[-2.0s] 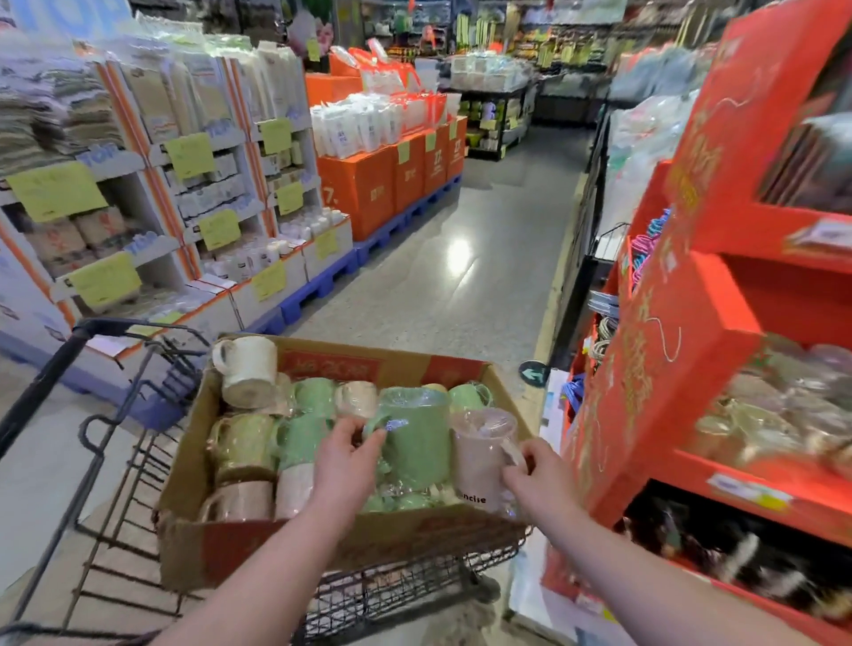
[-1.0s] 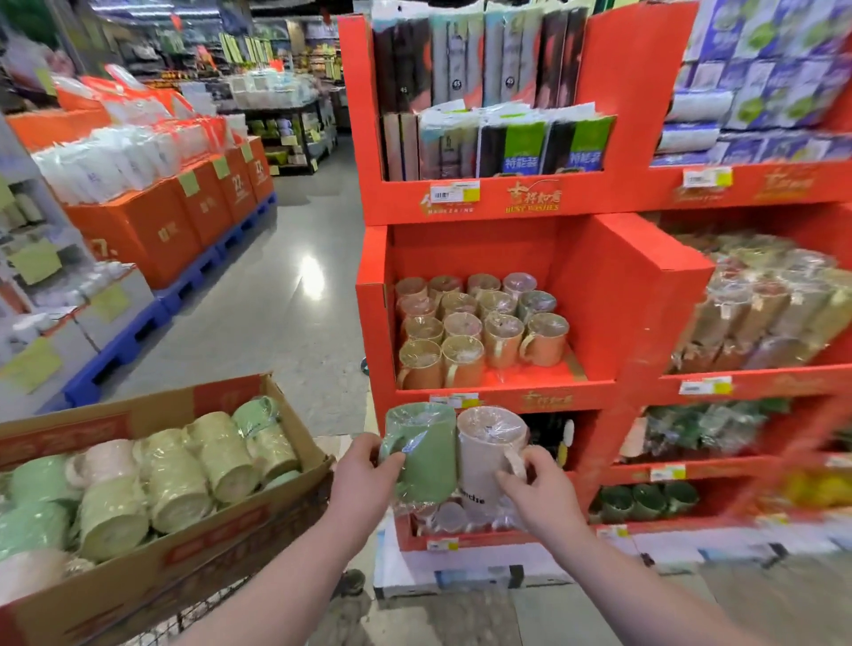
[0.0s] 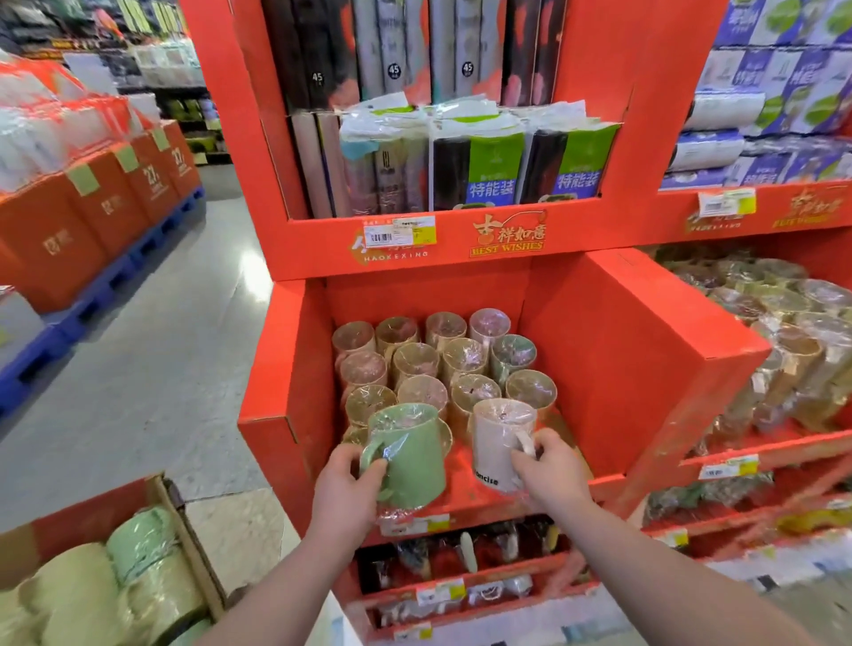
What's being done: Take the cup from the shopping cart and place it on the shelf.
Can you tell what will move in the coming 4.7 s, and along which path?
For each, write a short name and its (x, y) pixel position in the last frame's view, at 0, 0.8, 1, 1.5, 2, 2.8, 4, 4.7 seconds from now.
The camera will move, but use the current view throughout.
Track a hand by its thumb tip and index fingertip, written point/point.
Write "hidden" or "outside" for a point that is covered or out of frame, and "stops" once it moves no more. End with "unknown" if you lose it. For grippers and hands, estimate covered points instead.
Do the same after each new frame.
green mug: (406, 456) (432, 382) (428, 380) (425, 376) (496, 365) (550, 382) (567, 400) (567, 400)
pale pink mug with lettering: (503, 444) (485, 440) (484, 446) (473, 438) (481, 432) (495, 420) stops
left hand: (380, 456)/(379, 462) (377, 432)/(378, 434) (376, 429)/(376, 433) (371, 430)/(371, 434) (436, 417)/(436, 417) (484, 450)/(474, 400) (472, 442)/(460, 413) (378, 513)/(360, 497)
right hand: (519, 453)/(525, 455) (481, 454)/(501, 459) (488, 460)/(483, 412) (478, 458)/(470, 404) (480, 382)/(477, 359) (537, 446)/(526, 384) (501, 426)/(493, 404) (408, 487)/(394, 477)

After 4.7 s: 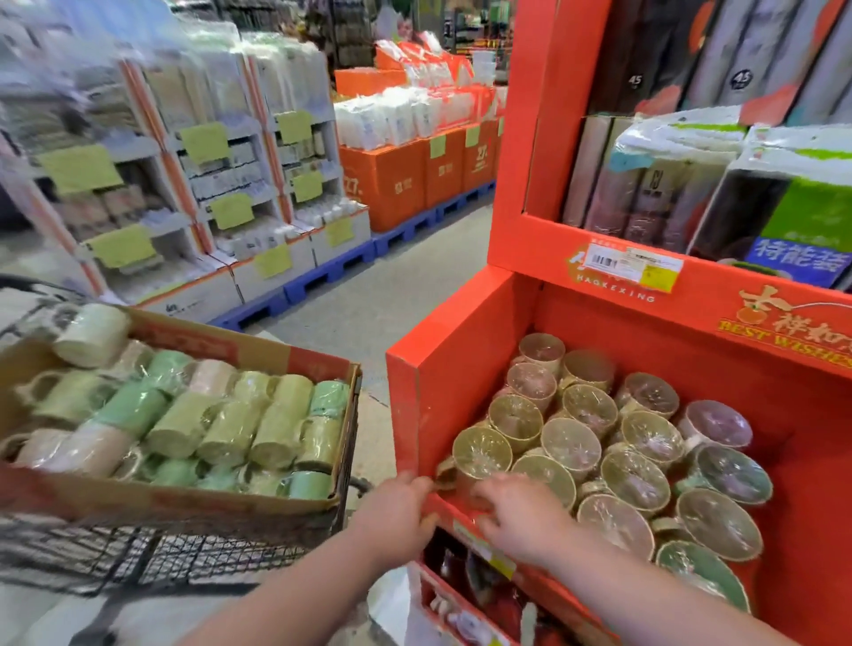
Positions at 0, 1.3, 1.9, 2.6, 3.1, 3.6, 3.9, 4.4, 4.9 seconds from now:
pale pink mug: (90, 452) (90, 452) (90, 452) (83, 458) (109, 416) (130, 437) (102, 437) (102, 442) (106, 445)
yellow-green mug with lettering: (229, 433) (229, 433) (229, 433) (229, 433) (229, 433) (229, 433) (229, 433) (219, 450) (225, 446)
left hand: (437, 506)/(436, 482) (102, 506)/(116, 481) (54, 443)/(58, 433) (44, 447)/(56, 445) (89, 416)/(89, 406) (104, 399)/(103, 405) (75, 409)/(72, 416) (71, 419)/(61, 432) (73, 420)/(66, 431)
right hand: (475, 510)/(473, 491) (174, 494)/(185, 476) (120, 449)/(119, 443) (90, 435)/(97, 439) (104, 389)/(114, 389) (148, 377)/(149, 388) (205, 401)/(205, 408) (178, 412)/(205, 416) (204, 421)/(231, 413)

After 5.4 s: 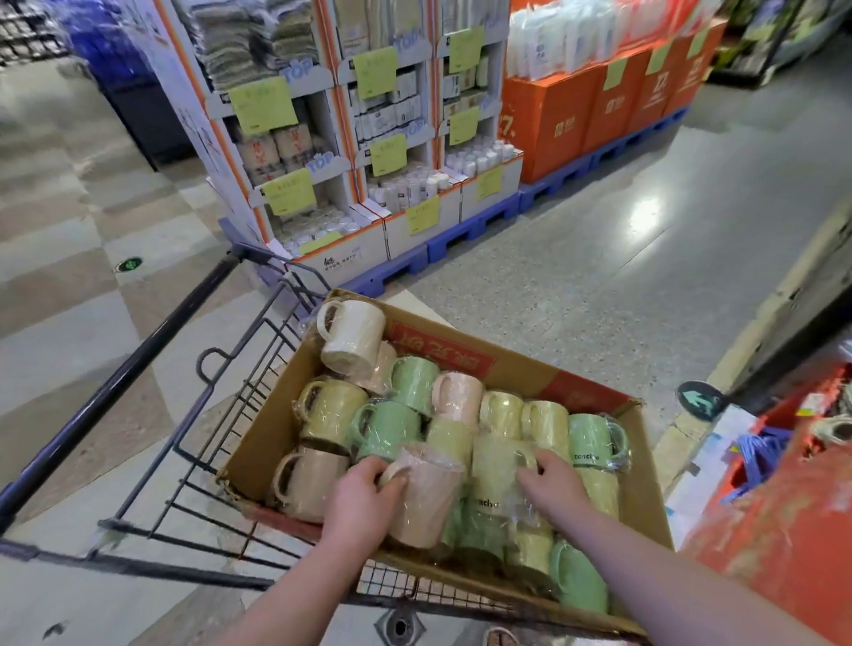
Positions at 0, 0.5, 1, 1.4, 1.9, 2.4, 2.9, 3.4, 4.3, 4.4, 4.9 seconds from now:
pale pink mug: (425, 495) (438, 510) (494, 582) outside outside hidden outside outside outside outside outside
yellow-green mug with lettering: (499, 473) (510, 525) (590, 640) outside hidden hidden hidden outside outside outside outside
left hand: (401, 469)/(397, 473) (417, 481)/(410, 479) (468, 547)/(462, 548) outside outside outside outside outside outside outside outside
right hand: (521, 466)/(526, 442) (542, 516)/(548, 477) (622, 615)/(621, 599) outside unknown

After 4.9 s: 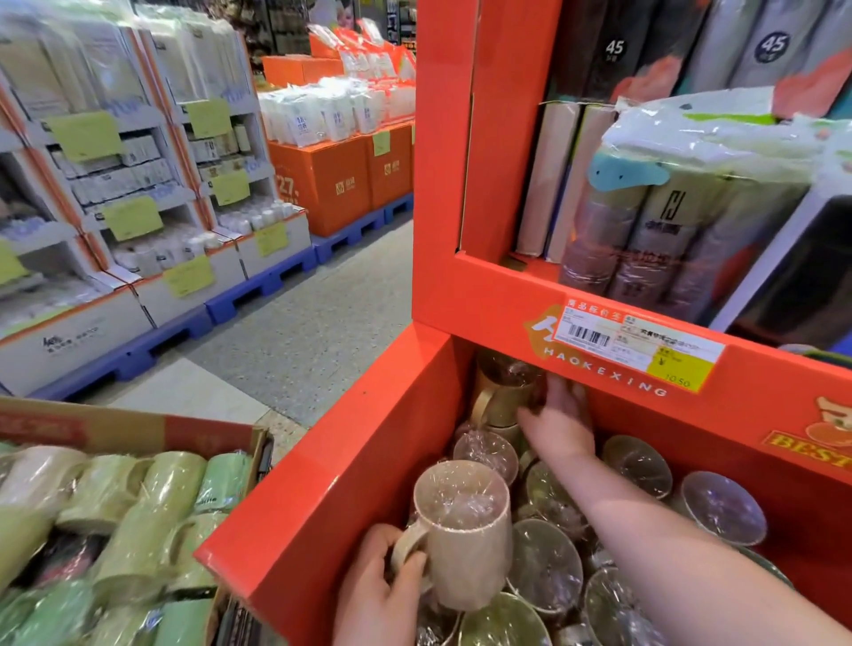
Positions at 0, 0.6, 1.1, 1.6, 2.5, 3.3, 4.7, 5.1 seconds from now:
pale pink mug: (463, 533) (473, 512) (577, 459) (566, 415) (576, 420) (576, 420) hidden hidden
left hand: (421, 552)/(417, 555) (427, 529)/(429, 532) (499, 548)/(470, 486) (487, 625)/(459, 517) (487, 608)/(464, 519) outside outside outside
right hand: (521, 407)/(540, 374) (503, 414)/(507, 398) (564, 471)/(585, 414) (578, 428)/(572, 409) (566, 468)/(566, 423) outside/(459, 642) outside (81, 615)/(99, 603)

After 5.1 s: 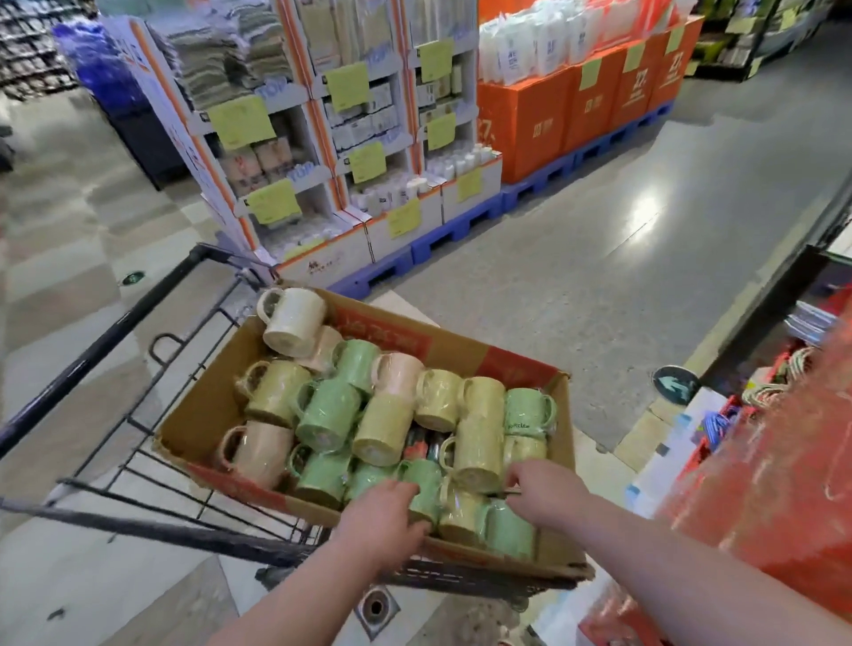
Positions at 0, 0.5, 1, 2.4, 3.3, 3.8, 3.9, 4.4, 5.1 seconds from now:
yellow-green mug: (478, 453) (478, 453) (475, 442) (441, 467) (444, 478) (443, 465) (442, 465) (427, 480) (482, 618)
yellow-green mug with lettering: (523, 450) (523, 450) (523, 450) (523, 450) (517, 464) (509, 451) (510, 452) (497, 483) outside
left hand: (430, 516)/(418, 482) (428, 472)/(418, 446) (412, 460)/(413, 439) (419, 447)/(417, 447) (426, 459)/(420, 455) (427, 456)/(412, 447) (427, 457)/(411, 448) (400, 481)/(394, 474) (447, 628)/(441, 610)
right hand: (511, 490)/(507, 484) (491, 443)/(491, 436) (451, 433)/(500, 411) (452, 447)/(476, 431) (531, 465)/(533, 463) (537, 457)/(533, 447) (537, 459)/(535, 445) (527, 499)/(523, 486) outside

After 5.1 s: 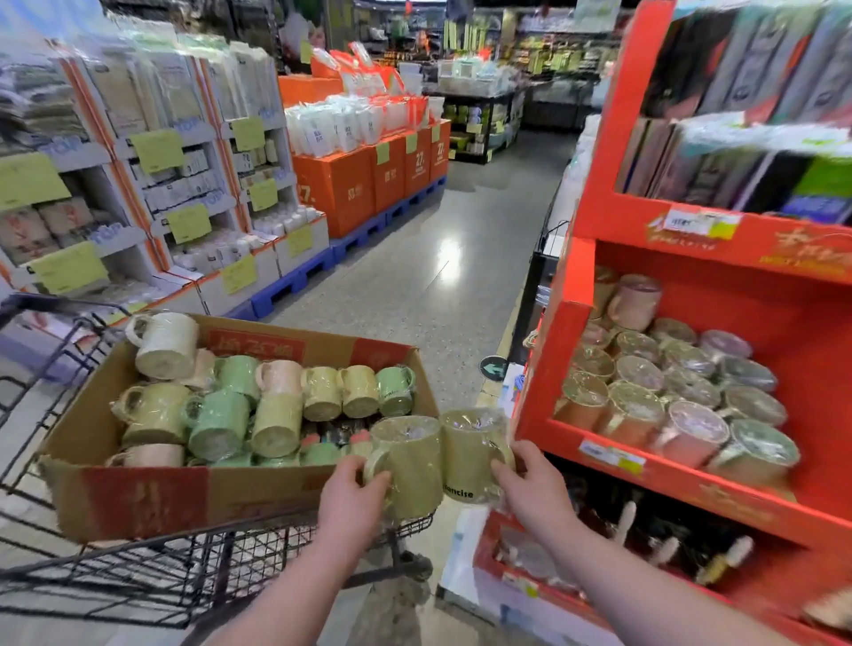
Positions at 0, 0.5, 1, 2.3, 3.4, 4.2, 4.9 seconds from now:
yellow-green mug: (406, 465) (530, 456) (666, 420) (660, 334) (648, 333) stops
yellow-green mug with lettering: (474, 454) (601, 456) (733, 423) (721, 328) (699, 315) (692, 318) (692, 310)
left hand: (386, 470)/(379, 465) (506, 458)/(501, 457) (645, 422)/(644, 419) (642, 342)/(639, 345) (633, 342)/(633, 340) (630, 343)/(631, 342) (633, 340)/(636, 337)
right hand: (493, 458)/(494, 456) (622, 469)/(618, 456) (745, 437)/(747, 421) (735, 337)/(739, 336) (705, 330)/(717, 297) (682, 321)/(714, 311) (689, 309)/(703, 306)

